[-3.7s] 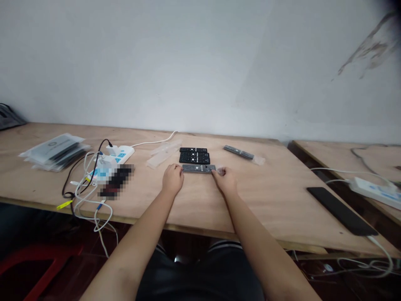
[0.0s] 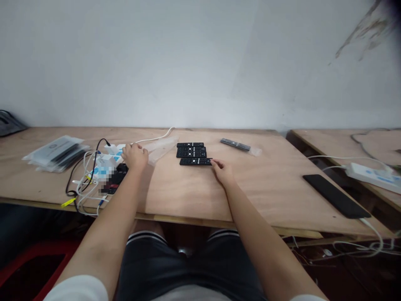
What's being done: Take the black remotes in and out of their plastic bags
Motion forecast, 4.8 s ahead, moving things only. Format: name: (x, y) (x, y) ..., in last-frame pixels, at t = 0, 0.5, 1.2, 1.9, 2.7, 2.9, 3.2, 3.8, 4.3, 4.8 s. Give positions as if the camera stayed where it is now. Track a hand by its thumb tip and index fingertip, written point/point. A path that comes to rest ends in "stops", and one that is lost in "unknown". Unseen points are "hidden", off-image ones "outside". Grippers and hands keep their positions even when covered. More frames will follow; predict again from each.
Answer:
black remote control: (236, 145) (236, 145) (236, 145) (236, 145) (233, 144) (235, 145) (235, 146) (210, 150) (193, 163) (193, 163)
clear plastic sleeve bag: (241, 146) (241, 146) (241, 146) (241, 146) (238, 146) (237, 147) (237, 149) (213, 152) (196, 164) (196, 164)
left hand: (145, 150)/(141, 148) (184, 169)/(180, 158) (184, 170)/(181, 160) (184, 170)/(180, 161) (183, 170)/(179, 160) (183, 170)/(180, 160) (183, 170)/(180, 160) (182, 169)/(179, 160) (180, 168)/(180, 157) (178, 167)/(178, 160)
right hand: (211, 161)/(209, 161) (208, 166)/(205, 161) (210, 166)/(210, 158) (226, 160)/(228, 153) (232, 151)/(241, 139) (233, 151)/(241, 143) (238, 152)/(240, 150) (220, 159)/(218, 152) (205, 171)/(197, 164) (206, 167)/(211, 158)

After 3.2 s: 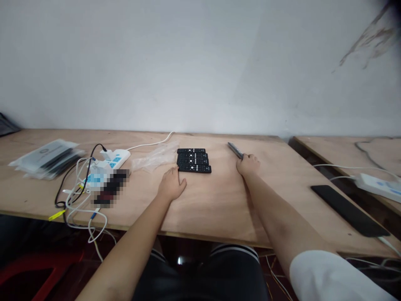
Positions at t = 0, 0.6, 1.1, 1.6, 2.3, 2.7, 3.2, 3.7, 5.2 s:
black remote control: (237, 153) (213, 158) (195, 172) (195, 172) (193, 170) (193, 171) (194, 170) (194, 172) (200, 174)
clear plastic sleeve bag: (240, 156) (216, 160) (198, 173) (199, 173) (197, 171) (197, 172) (197, 171) (198, 173) (198, 175)
left hand: (184, 178)/(180, 167) (183, 177)/(179, 167) (181, 176)/(181, 164) (178, 175)/(178, 167) (177, 175)/(176, 167) (176, 175)/(176, 167) (176, 176)/(177, 167) (176, 177)/(177, 167) (180, 179)/(180, 167)
right hand: (241, 159)/(243, 157) (223, 168)/(221, 160) (208, 180)/(199, 172) (209, 177)/(214, 166) (214, 173)/(212, 176) (213, 174)/(212, 176) (214, 173)/(213, 175) (220, 172)/(220, 175) (219, 173)/(218, 173)

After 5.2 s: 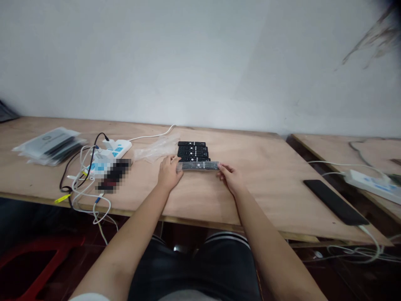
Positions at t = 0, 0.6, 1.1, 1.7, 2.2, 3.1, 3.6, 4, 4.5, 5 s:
clear plastic sleeve bag: (197, 166) (190, 164) (186, 163) hidden hidden (175, 151) stops
left hand: (180, 170)/(181, 158) (174, 166)/(174, 162) (172, 165)/(172, 161) unknown
right hand: (218, 165)/(217, 165) (218, 165)/(218, 165) (220, 164)/(219, 163) (216, 165)/(217, 166) (210, 170)/(210, 169) (206, 175)/(214, 163) stops

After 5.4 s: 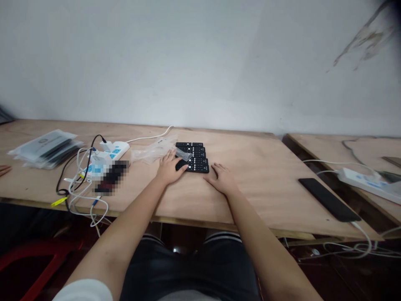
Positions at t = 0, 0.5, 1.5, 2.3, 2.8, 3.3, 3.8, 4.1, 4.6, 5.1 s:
clear plastic sleeve bag: (173, 152) (155, 150) (154, 151) (154, 151) (154, 151) (155, 150) (159, 155) (163, 157) (160, 157) (163, 161)
left hand: (187, 166)/(182, 160) (165, 152)/(154, 149) (182, 174)/(173, 162) (181, 174)/(173, 163) (173, 161)/(170, 154) (169, 148)/(164, 146) (174, 169)/(170, 159) (179, 178)/(176, 166) (178, 177)/(173, 167) (181, 182)/(178, 170)
right hand: (204, 177)/(211, 165) (204, 176)/(211, 165) (205, 176)/(211, 165) (205, 174)/(208, 161) (206, 173)/(202, 167) stops

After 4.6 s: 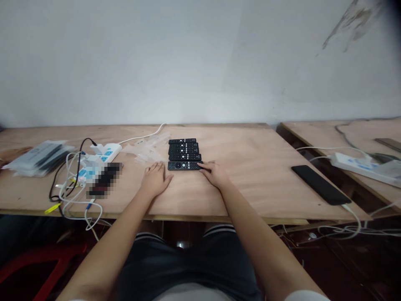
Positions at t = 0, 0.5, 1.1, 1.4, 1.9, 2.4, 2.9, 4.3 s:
clear plastic sleeve bag: (152, 156) (155, 159) (154, 160) (154, 160) (155, 163) (159, 164) (163, 167) (191, 167)
left hand: (172, 174)/(167, 165) (175, 179)/(171, 168) (172, 170)/(172, 159) (175, 170)/(174, 163) (176, 173)/(175, 162) (184, 172)/(183, 164) (184, 172)/(182, 164) (192, 173)/(189, 160)
right hand: (201, 170)/(197, 163) (200, 169)/(197, 163) (201, 169)/(197, 163) (201, 168)/(198, 162) (202, 168)/(198, 162) (201, 169)/(199, 161) (200, 169)/(199, 162) (207, 162)/(209, 165)

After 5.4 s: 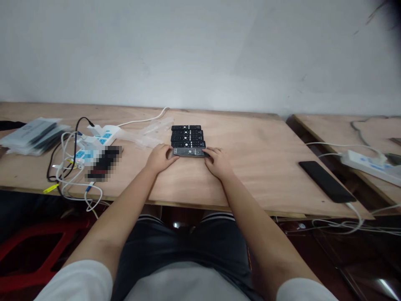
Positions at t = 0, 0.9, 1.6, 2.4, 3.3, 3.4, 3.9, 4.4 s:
black remote control: (189, 152) (192, 152) (218, 146) (229, 142) (234, 140) stops
clear plastic sleeve bag: (144, 136) (144, 136) (144, 136) (144, 136) (144, 136) (144, 136) (148, 141) (147, 144)
clear plastic sleeve bag: (190, 152) (195, 152) (222, 146) (232, 142) (237, 141) stops
left hand: (178, 157)/(174, 151) (180, 159)/(176, 146) (179, 159)/(176, 146) (179, 158)/(177, 146) (179, 158)/(177, 146) (178, 157)/(176, 147) (162, 148)/(160, 143) (159, 148)/(158, 143)
right hand: (206, 158)/(201, 150) (203, 158)/(199, 153) (219, 151)/(224, 145) (219, 146)/(224, 140) (199, 153)/(199, 146) (198, 154)/(197, 148) (199, 155)/(198, 144) (196, 154)/(194, 144)

